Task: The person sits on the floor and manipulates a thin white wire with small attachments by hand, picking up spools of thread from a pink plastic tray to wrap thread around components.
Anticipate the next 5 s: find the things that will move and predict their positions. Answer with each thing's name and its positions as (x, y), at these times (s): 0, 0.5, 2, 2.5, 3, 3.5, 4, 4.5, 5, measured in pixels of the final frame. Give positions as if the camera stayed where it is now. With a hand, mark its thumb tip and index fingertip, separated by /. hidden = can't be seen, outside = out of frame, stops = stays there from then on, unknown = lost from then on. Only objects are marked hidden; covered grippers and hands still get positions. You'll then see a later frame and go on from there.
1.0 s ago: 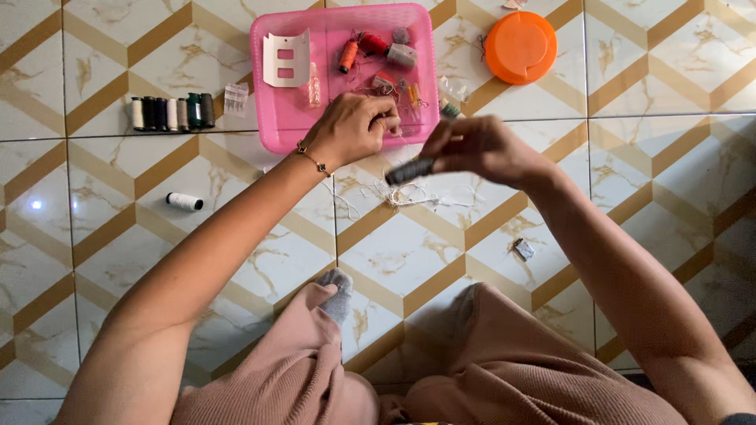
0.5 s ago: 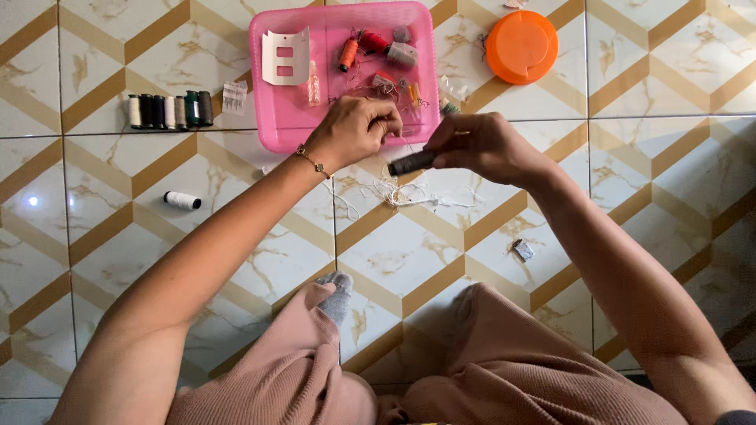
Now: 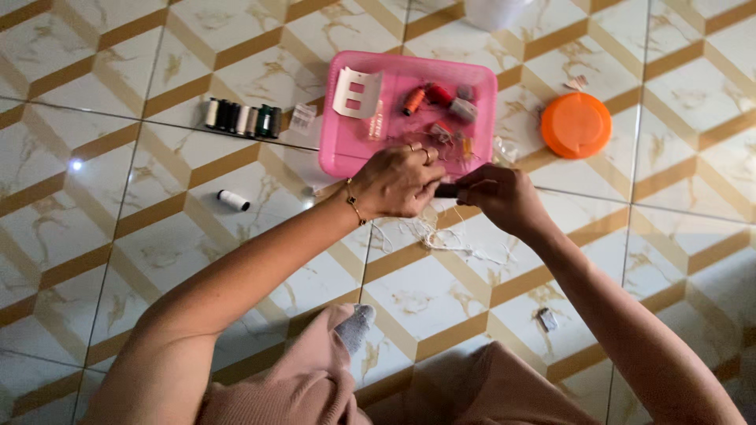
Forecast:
dark gray thread spool: (448, 190) (330, 173) (212, 106) stops
white thread spool with black ends: (233, 201) (233, 201) (233, 201) (233, 201) (233, 201) (233, 201) (255, 193) (389, 172) (387, 178)
tangled white string: (439, 242) (439, 242) (425, 221) (524, 222) (542, 237) stops
left hand: (433, 183)/(430, 181) (324, 168)/(334, 172) (343, 208)/(334, 200) (278, 161)/(279, 161) (367, 194)/(364, 196) (297, 169)/(297, 165) (263, 202)/(265, 186) (390, 175)/(396, 166) (377, 164)/(389, 172)
right hand: (463, 195)/(462, 187) (344, 157)/(335, 148) (489, 244)/(493, 240) (626, 293)/(630, 294) (364, 224)/(373, 176) (508, 237)/(505, 238) (538, 217)/(538, 199) (409, 181)/(404, 172) (426, 203)/(423, 205)

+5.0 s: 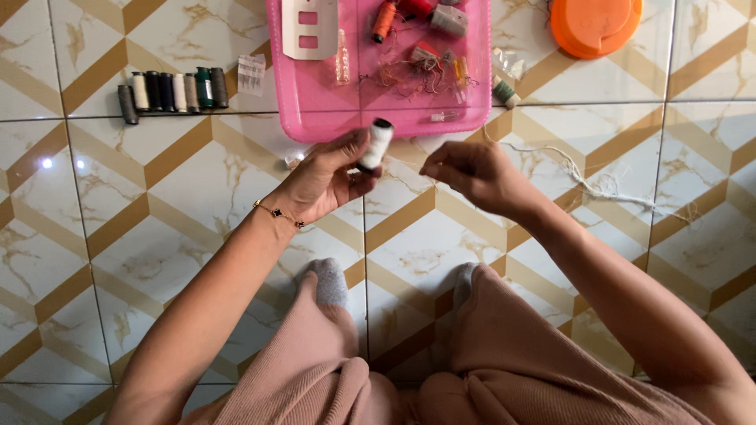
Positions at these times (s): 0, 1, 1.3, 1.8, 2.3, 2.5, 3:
white thread spool with black ends: (376, 145) (394, 101) (337, 91) (333, 100) (400, 121) (388, 116) (406, 152)
left hand: (357, 136)/(376, 138) (378, 94)/(401, 99) (326, 67)/(346, 85) (314, 76)/(341, 94) (382, 98)/(402, 116) (361, 100)/(393, 119) (416, 162)/(408, 150)
right hand: (432, 172)/(429, 173) (443, 147)/(436, 153) (458, 151)/(453, 159) (482, 148)/(472, 158) (410, 148)/(403, 131) (446, 144)/(438, 153) (433, 154)/(434, 156)

